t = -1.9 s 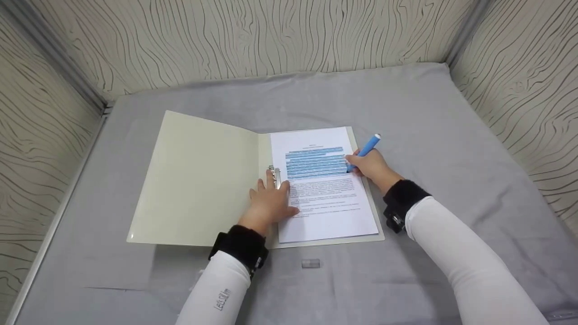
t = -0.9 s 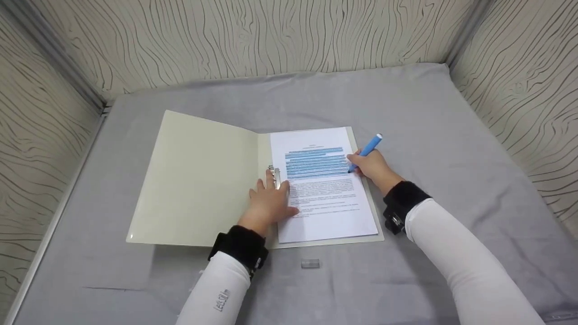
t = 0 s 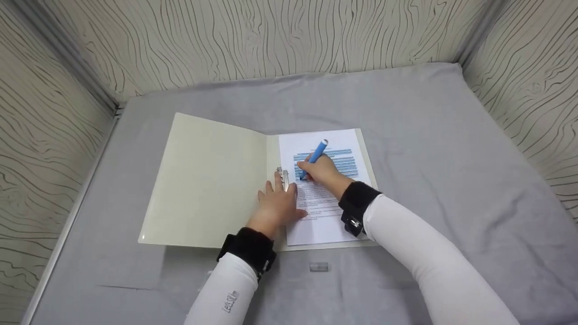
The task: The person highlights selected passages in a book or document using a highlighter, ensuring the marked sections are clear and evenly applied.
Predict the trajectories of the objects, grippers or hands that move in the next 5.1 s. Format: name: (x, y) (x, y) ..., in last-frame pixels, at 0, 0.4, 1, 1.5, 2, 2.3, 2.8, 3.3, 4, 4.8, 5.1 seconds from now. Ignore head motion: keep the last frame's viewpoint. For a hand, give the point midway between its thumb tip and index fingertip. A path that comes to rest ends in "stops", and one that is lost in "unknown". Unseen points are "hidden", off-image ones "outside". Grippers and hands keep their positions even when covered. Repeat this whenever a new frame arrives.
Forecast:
blue highlighter: (314, 159) (311, 160) (309, 161) (310, 160) (312, 161) (314, 160) (316, 160) (318, 160) (322, 159) (327, 159) (329, 159)
right hand: (310, 173) (305, 175) (304, 177) (306, 177) (308, 177) (309, 178) (311, 177) (313, 176) (317, 177) (321, 176) (322, 176)

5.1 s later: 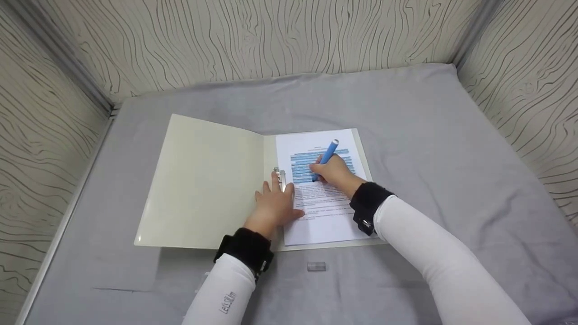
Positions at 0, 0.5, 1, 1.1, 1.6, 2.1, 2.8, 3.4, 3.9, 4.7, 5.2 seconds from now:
blue highlighter: (326, 159) (328, 159) (330, 159) (330, 159) (332, 159) (335, 158) (337, 158) (339, 158) (341, 158) stops
right hand: (320, 176) (322, 176) (324, 176) (325, 176) (326, 175) (329, 176) (331, 175) (333, 175) (335, 174) (338, 174) (340, 174)

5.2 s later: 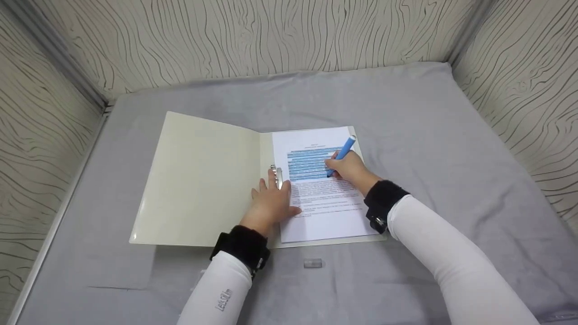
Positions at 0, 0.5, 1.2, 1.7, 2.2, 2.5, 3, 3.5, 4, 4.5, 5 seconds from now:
blue highlighter: (341, 155) (344, 155) (346, 155) (348, 154) (350, 155) (352, 155) (353, 155) (356, 154) (358, 154) (361, 154) (363, 153)
right hand: (336, 171) (338, 171) (340, 171) (342, 171) (344, 170) (346, 170) (347, 170) (349, 170) (351, 170) (354, 170) (357, 169)

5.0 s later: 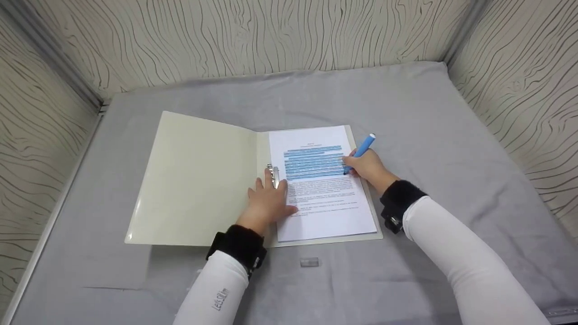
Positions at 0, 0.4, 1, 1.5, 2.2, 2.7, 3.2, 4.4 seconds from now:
blue highlighter: (359, 153) (362, 152) (363, 152) (321, 158) (307, 161) (304, 161) (305, 161) (310, 160)
right hand: (353, 168) (355, 168) (356, 166) (315, 173) (302, 177) (300, 178) (301, 178) (305, 177)

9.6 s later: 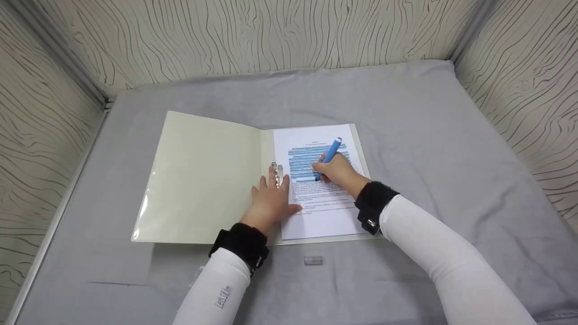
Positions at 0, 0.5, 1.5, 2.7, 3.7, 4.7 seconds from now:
blue highlighter: (329, 158) (331, 157) (333, 157) (337, 157) (342, 157) (345, 157)
right hand: (323, 175) (325, 175) (327, 175) (331, 174) (336, 174) (340, 174)

